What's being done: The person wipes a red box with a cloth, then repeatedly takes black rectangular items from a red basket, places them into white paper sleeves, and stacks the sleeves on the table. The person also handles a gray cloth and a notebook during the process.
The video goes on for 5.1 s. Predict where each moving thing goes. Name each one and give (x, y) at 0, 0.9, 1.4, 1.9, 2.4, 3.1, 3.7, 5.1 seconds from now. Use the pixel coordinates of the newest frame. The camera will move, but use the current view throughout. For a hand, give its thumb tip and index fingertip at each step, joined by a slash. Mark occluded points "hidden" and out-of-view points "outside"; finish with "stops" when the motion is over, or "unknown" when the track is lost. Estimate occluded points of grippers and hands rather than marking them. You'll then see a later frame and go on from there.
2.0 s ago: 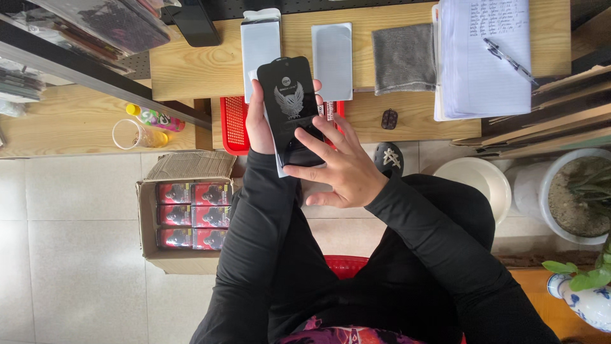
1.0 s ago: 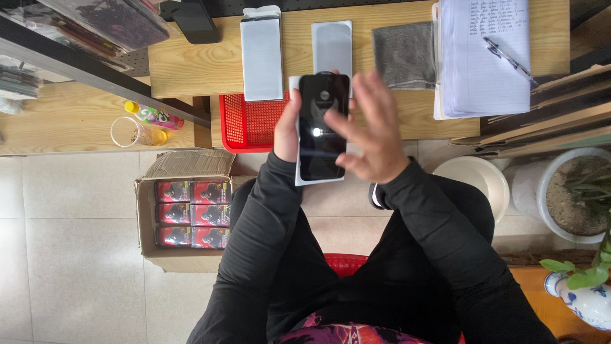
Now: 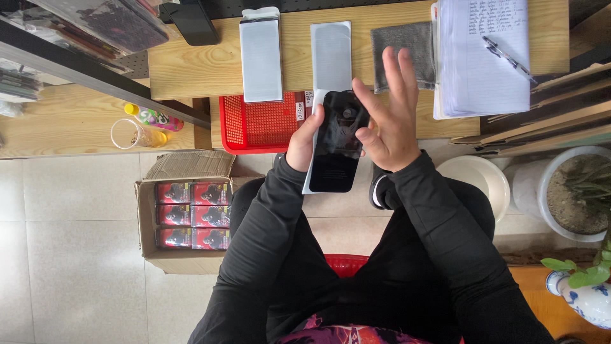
black glass screen protector: (339, 141) (330, 132) (342, 144) (328, 134) (329, 134) (289, 110) (285, 103) (293, 108)
white paper sleeve: (311, 153) (309, 92) (328, 105) (299, 96) (301, 96) (307, 163) (282, 134) (286, 137)
left hand: (322, 109)/(360, 116) (308, 94)/(343, 96) (327, 110)/(358, 104) (298, 106)/(347, 103) (302, 99)/(340, 92) (249, 82)/(286, 62) (239, 88)/(255, 62) (252, 81)/(269, 58)
right hand: (364, 137)/(357, 86) (329, 168)/(308, 129) (354, 145)/(342, 95) (365, 133)/(359, 82) (363, 137)/(356, 81) (339, 173)/(316, 124) (324, 194)/(303, 153) (326, 202)/(302, 166)

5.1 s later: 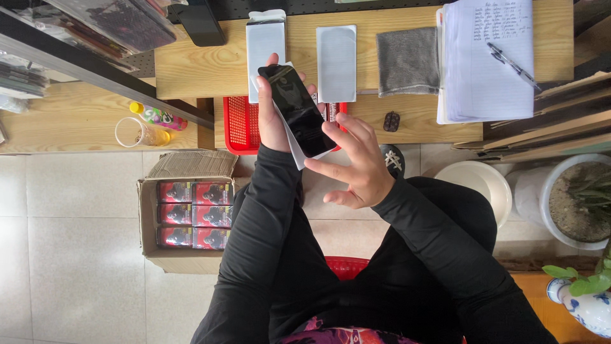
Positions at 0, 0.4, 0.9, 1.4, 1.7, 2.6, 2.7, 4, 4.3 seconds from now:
black glass screen protector: (298, 110) (322, 125) (345, 149) (346, 142) (349, 133) (388, 123) (385, 129) (379, 128) (378, 129)
white paper sleeve: (290, 139) (308, 132) (333, 149) (336, 135) (338, 125) (320, 125) (324, 128) (325, 117) (324, 119)
left hand: (259, 83)/(275, 61) (310, 95)/(319, 73) (358, 125)/(361, 89) (361, 131)/(356, 84) (369, 142)/(347, 84) (323, 110)/(316, 77) (330, 112)/(327, 80) (351, 112)/(328, 84) (350, 113)/(328, 87)
right hand: (330, 204)/(307, 168) (335, 183)/(313, 149) (366, 146)/(345, 109) (372, 136)/(352, 101) (357, 126)/(364, 81) (435, 89)/(377, 74) (436, 98)/(374, 81) (412, 103)/(366, 95) (414, 94)/(371, 91)

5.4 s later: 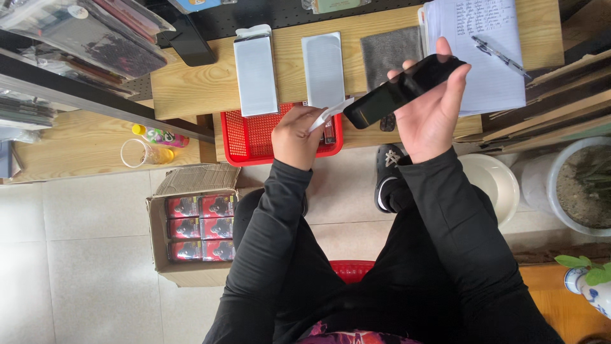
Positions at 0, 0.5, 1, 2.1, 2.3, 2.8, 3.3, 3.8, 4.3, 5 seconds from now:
black glass screen protector: (405, 91) (383, 96) hidden hidden hidden hidden hidden hidden hidden hidden
white paper sleeve: (327, 116) (337, 124) (334, 141) (325, 118) (351, 135) (359, 144) (355, 154) (315, 135) (291, 113) (250, 74)
left hand: (327, 122)/(327, 115) (335, 131)/(337, 120) (342, 123)/(335, 122) (317, 108)/(317, 113) (350, 124)/(339, 129) (368, 138)/(355, 144) (347, 132)/(349, 138) (291, 105)/(297, 110) (252, 93)/(260, 97) (243, 97)/(223, 74)
right hand: (468, 74)/(439, 46) (413, 85)/(421, 59) (340, 128)/(340, 106) (323, 140)/(323, 163) (356, 106)/(356, 135) (378, 92)/(383, 122) (364, 99)/(371, 127) (324, 135)/(339, 152) (316, 148)/(321, 168) (324, 137)/(325, 150)

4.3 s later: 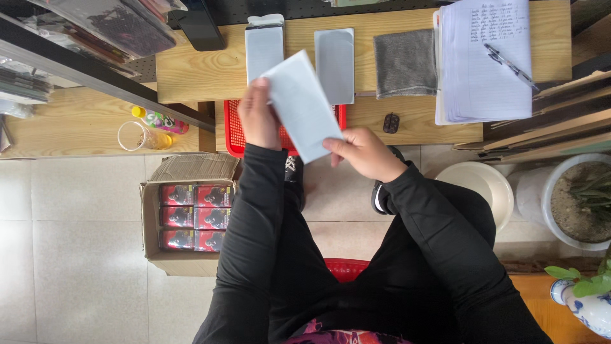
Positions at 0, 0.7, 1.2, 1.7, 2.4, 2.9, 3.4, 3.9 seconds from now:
white paper sleeve: (303, 106) (261, 63) (263, 65) (266, 61) (264, 61) (265, 67) stops
left hand: (264, 82)/(271, 87) (253, 86)/(234, 61) (255, 95)/(258, 81) (285, 94)/(259, 77) (285, 97)/(261, 84) (335, 113)/(320, 113) (329, 107)/(324, 115) (333, 104)/(327, 112)
right hand: (326, 143)/(329, 164) (335, 132)/(334, 146) (334, 140)/(332, 146) (333, 142)/(330, 147) (334, 146)/(332, 148) (348, 103)/(367, 106) (346, 100)/(353, 101) (341, 99)/(351, 100)

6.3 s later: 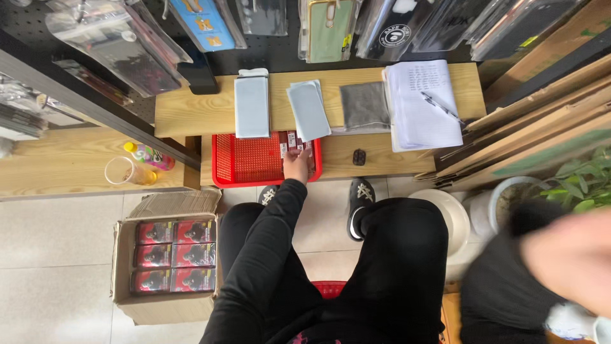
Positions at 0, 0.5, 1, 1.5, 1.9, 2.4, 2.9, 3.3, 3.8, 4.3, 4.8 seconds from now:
white paper sleeve: (309, 113) (309, 112) (309, 116) (326, 117) (309, 126) (303, 121) (301, 133) (341, 161) (351, 175) (337, 175) (306, 154)
black glass screen protector: hidden hidden hidden hidden hidden (301, 84) (297, 89) (350, 120) (384, 114) (355, 132) (326, 154)
left hand: (309, 153)/(303, 156) (310, 143)/(307, 149) (303, 145)/(301, 148) (311, 132)/(312, 132) (284, 107)/(327, 106) (282, 106)/(326, 110) (276, 115)/(321, 118) (331, 140)/(353, 143) (340, 155)/(380, 167) (325, 141)/(368, 150) (306, 133)/(340, 132)

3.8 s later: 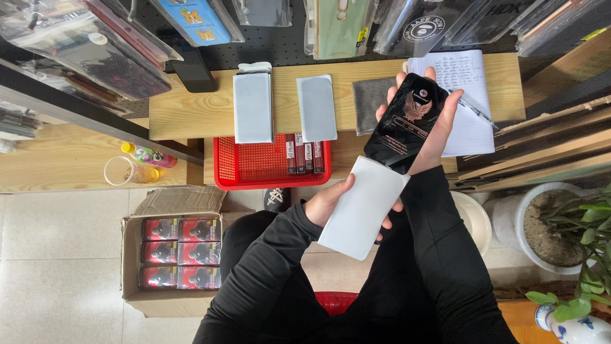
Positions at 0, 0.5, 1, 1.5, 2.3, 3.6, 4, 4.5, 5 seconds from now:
white paper sleeve: (364, 207) (347, 206) (311, 180) (304, 177) (273, 162) (288, 164) (266, 119) (314, 138) (276, 121)
black glass screen protector: (406, 124) (369, 147) (335, 177) (327, 169) (293, 152) (312, 159) (296, 152) (331, 174) (304, 154)
left hand: (351, 177)/(398, 190) (334, 160)/(385, 170) (312, 150)/(353, 149) (305, 151)/(338, 143) (265, 134)/(309, 125) (288, 143)/(325, 134) (261, 127)/(315, 127) (323, 156)/(332, 139) (273, 133)/(319, 127)
right hand: (457, 99)/(424, 73) (418, 112)/(385, 92) (368, 136)/(343, 117) (339, 171)/(341, 124) (306, 224)/(288, 189) (324, 209)/(309, 164) (301, 232)/(279, 202) (347, 180)/(330, 140) (309, 228)/(289, 189)

